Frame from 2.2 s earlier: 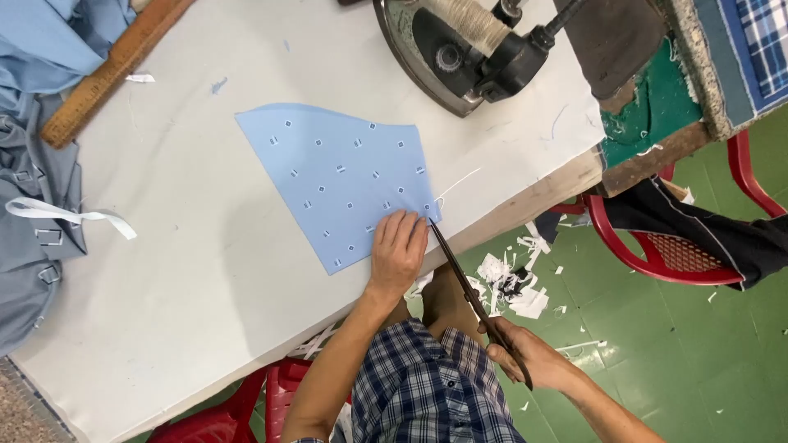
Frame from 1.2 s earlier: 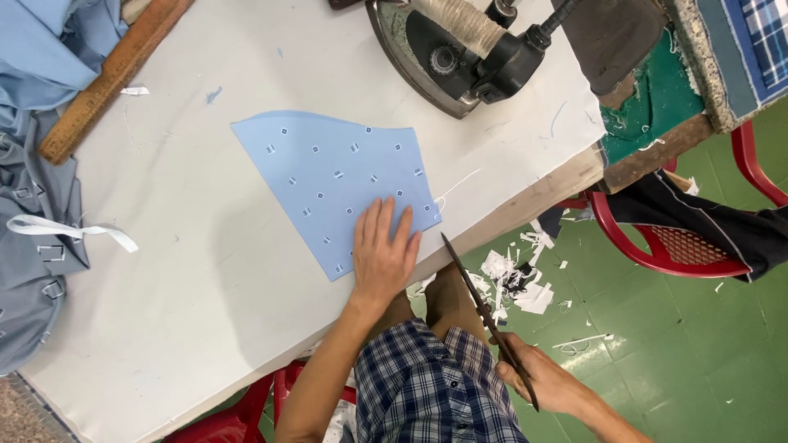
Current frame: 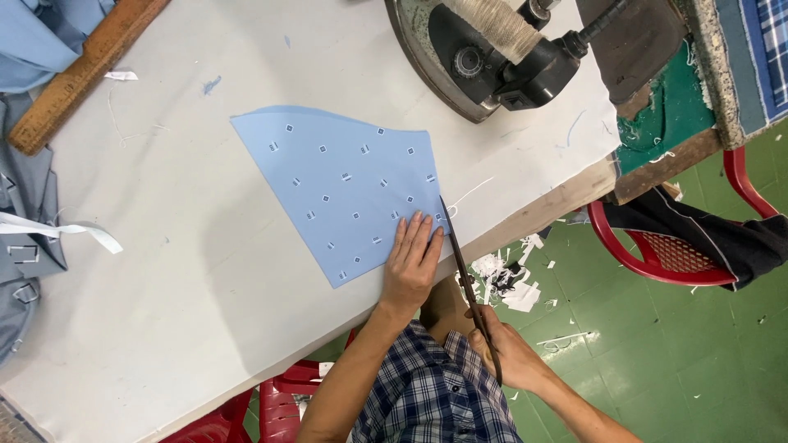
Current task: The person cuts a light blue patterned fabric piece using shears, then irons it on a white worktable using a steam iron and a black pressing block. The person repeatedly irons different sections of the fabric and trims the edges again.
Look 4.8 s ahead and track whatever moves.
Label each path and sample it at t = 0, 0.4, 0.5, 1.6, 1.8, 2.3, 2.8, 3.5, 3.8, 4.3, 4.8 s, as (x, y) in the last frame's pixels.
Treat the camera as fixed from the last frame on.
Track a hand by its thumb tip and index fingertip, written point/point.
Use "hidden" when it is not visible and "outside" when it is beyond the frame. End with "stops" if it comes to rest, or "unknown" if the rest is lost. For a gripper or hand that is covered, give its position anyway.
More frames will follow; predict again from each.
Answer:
large dark tailor's shears: (469, 288) (468, 285) (471, 285) (455, 247) (450, 237) (450, 235) (456, 231) (488, 45) outside (489, 148) (494, 145)
left hand: (435, 238)/(441, 229) (434, 238)/(441, 229) (434, 237)/(441, 229) (439, 240)/(440, 230) (436, 239)/(443, 229) (435, 240)/(442, 229) (444, 242)/(438, 230) (435, 235)/(431, 225) (427, 227)/(414, 221) (474, 224)/(438, 215) (507, 229)/(494, 228)
right hand: (469, 331)/(463, 319) (468, 330)/(469, 337) (474, 332)/(464, 323) (455, 294)/(455, 298) (451, 278)/(445, 289) (452, 276)/(445, 287) (444, 279)/(448, 284) (556, 71)/(559, 27) (529, 32)/outside (526, 199)/(520, 155) (544, 184)/(530, 143)

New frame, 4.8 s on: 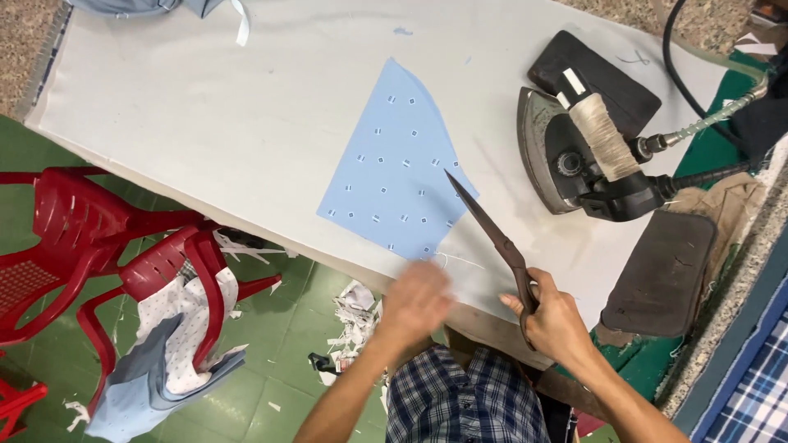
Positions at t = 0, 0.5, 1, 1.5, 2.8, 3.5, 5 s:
large dark tailor's shears: (505, 247) (509, 292) (507, 308) (498, 312) (506, 308) (501, 308) (494, 273)
left hand: (454, 300)/(448, 288) (437, 283)/(425, 238) (428, 279)/(416, 245) (406, 264)/(417, 256) (408, 263)/(419, 260) (409, 266)/(419, 261) (438, 225)/(429, 185)
right hand: (506, 303)/(526, 273) (521, 341)/(533, 311) (529, 358)/(533, 321) (518, 363)/(524, 327) (535, 359)/(529, 318) (523, 359)/(529, 319) (494, 320)/(485, 322)

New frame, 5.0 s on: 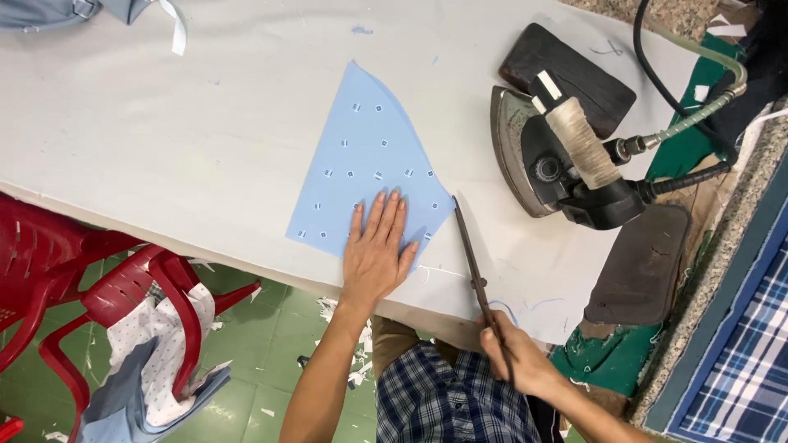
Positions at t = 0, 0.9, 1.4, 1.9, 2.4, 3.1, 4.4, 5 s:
large dark tailor's shears: (478, 283) (503, 267) (501, 269) (489, 266) (483, 261) (434, 294) (403, 41) (403, 41)
light blue patterned sleeve piece: (367, 176) (367, 176) (367, 177) (366, 177) (367, 178) (365, 187) (377, 174) (132, 348)
left hand: (417, 241)/(404, 200) (418, 239)/(405, 198) (419, 238)/(406, 197) (418, 238)/(405, 198) (418, 239)/(404, 197) (353, 257)/(351, 209) (303, 216)/(301, 238) (72, 418)/(90, 413)
right hand: (482, 335)/(472, 333) (522, 310)/(510, 306) (521, 313)/(517, 320) (504, 309)/(506, 321) (498, 305)/(503, 317) (431, 341)/(413, 357) (332, 248)/(350, 206) (153, 340)/(131, 347)

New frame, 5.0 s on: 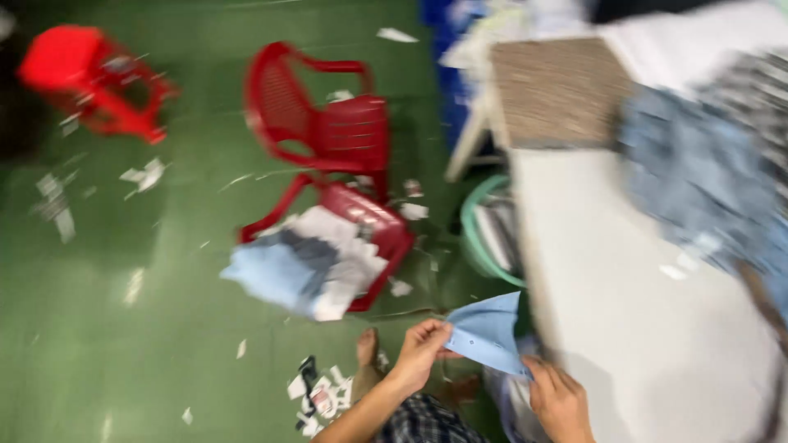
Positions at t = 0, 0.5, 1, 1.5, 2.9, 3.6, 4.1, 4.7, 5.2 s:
light blue patterned sleeve piece: (486, 335) (245, 249) (269, 257) hidden hidden hidden hidden hidden hidden
crumpled gray-blue patterned fabric bundle: (689, 172) (689, 172) (689, 172) (689, 172) (689, 172) (687, 164) (719, 167) (719, 167) (676, 161)
crumpled light blue patterned fabric: (775, 304) (775, 304) (775, 304) (775, 304) (775, 304) (775, 304) (752, 348) (724, 323) outside
long white fabric strip: (689, 255) (689, 255) (689, 255) (689, 255) (689, 255) (657, 273) (641, 282) stops
left hand: (449, 327)/(452, 335) (198, 259)/(206, 261) (287, 302)/(283, 300) (494, 329)/(501, 310) (659, 321)/(677, 305) (636, 259)/(641, 254) (677, 299)/(690, 298) (748, 325)/(756, 319) (610, 217)/(610, 222)
right hand: (538, 374)/(527, 360) (271, 228)/(261, 227) (352, 281)/(350, 264) (528, 350)/(546, 340) (677, 379)/(708, 379) (659, 271)/(655, 271) (780, 304)/outside (725, 332)/(758, 343) (656, 215)/(656, 210)

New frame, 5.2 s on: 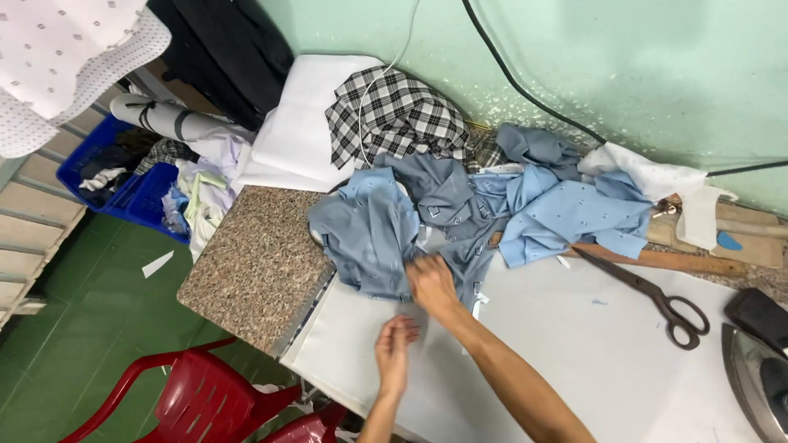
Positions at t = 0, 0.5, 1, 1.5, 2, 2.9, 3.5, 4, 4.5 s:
gray-blue folded fabric piece: hidden hidden (461, 218) (561, 380) (570, 415) outside outside (549, 441) outside
crumpled gray-blue patterned fabric bundle: (376, 240) (460, 314) (343, 220) (354, 216) stops
long white fabric strip: (477, 305) (477, 305) (477, 305) (447, 264) (413, 211) (403, 206) stops
left hand: (399, 324)/(405, 318) (498, 381)/(468, 309) (392, 257)/(365, 220) (483, 345)/(480, 341) (419, 217)/(383, 202) outside (466, 395)/(472, 377) outside/(497, 418) outside
right hand: (418, 277)/(413, 276) (494, 341)/(485, 332) (462, 240)/(462, 236) outside/(670, 438) outside outside outside outside outside

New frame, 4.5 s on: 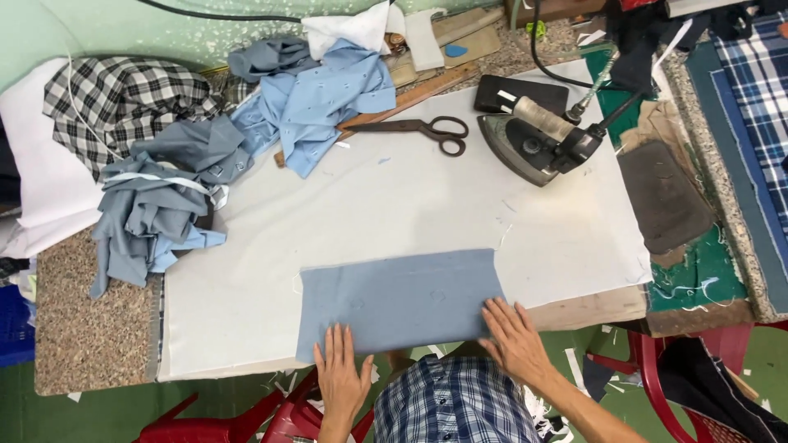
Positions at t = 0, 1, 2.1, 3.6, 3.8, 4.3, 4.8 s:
steam iron: (537, 140) (570, 237) (573, 243) (318, 289) (350, 300) (472, 286) (478, 283)
black pressing block: (521, 96) (521, 96) (439, 245) (207, 308) (221, 304) (366, 287) (363, 285)
left hand: (372, 357)/(348, 328) (501, 157)/(499, 129) (448, 269)/(440, 240) (228, 313)/(200, 306) (242, 313)/(217, 300) (371, 311)/(375, 282) unknown
right hand: (479, 341)/(482, 306) (571, 214)/(585, 192) (563, 223)/(575, 210) (262, 296)/(285, 283) (300, 304)/(325, 297) (443, 269)/(462, 271) (459, 251)/(483, 259)

